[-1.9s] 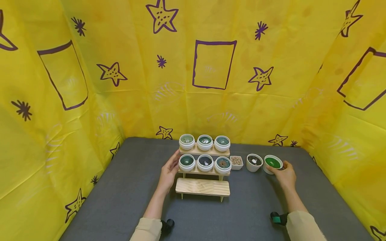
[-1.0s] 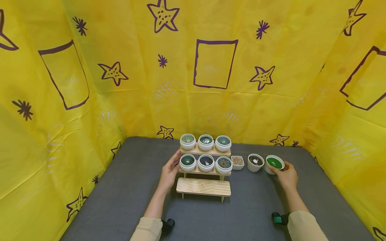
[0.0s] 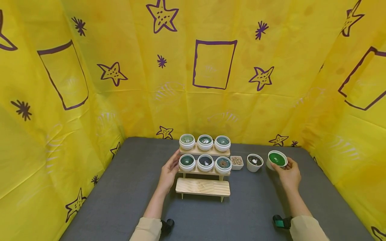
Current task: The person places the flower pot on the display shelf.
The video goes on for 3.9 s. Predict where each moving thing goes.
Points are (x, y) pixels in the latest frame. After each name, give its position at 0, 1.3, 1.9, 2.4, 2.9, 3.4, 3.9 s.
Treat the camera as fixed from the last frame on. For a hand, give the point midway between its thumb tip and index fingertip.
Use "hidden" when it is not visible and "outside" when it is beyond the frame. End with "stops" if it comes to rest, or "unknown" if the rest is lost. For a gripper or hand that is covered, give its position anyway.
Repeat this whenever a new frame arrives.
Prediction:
round white pot with bright green filling: (277, 160) (254, 142) (230, 151) (210, 165) (197, 177) (191, 185) (189, 183)
right hand: (281, 162) (257, 145) (233, 154) (212, 168) (198, 179) (191, 186) (188, 184)

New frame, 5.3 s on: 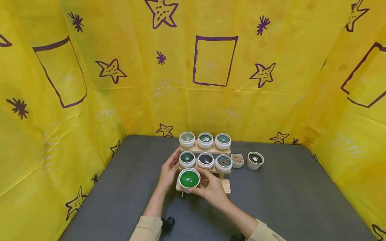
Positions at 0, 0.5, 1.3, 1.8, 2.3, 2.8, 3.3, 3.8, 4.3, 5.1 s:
right hand: (189, 180) (189, 180) (191, 183) (203, 186) (218, 185) (235, 180) (257, 165) (265, 160) (261, 160) (257, 160)

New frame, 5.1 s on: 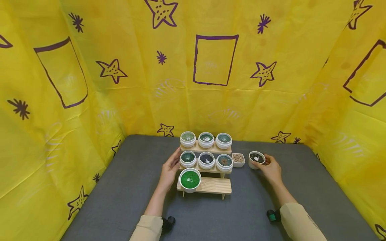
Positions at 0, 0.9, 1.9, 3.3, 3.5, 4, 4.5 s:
round white pot with black filling: (256, 160) (258, 161) (250, 170) (232, 183) (228, 184) (216, 185) (213, 184)
right hand: (259, 159) (260, 161) (252, 170) (232, 183) (228, 185) (216, 186) (212, 185)

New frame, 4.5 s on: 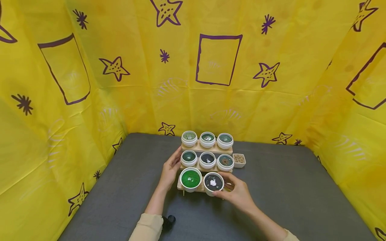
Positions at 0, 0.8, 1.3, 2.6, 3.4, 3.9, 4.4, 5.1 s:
right hand: (213, 185) (212, 182) (212, 182) (227, 183) (242, 168) (244, 160) (241, 160) (241, 161)

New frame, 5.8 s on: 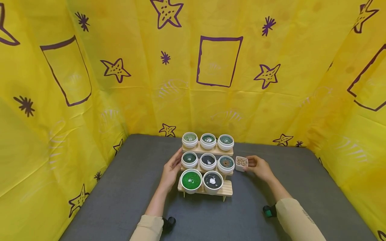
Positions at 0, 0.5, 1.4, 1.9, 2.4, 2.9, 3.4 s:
square white pot with pebbles: (241, 163) (244, 166) (244, 179) (241, 184) (232, 184) (231, 183) hidden
right hand: (244, 165) (246, 167) (246, 180) (243, 185) (235, 186) (233, 185) unknown

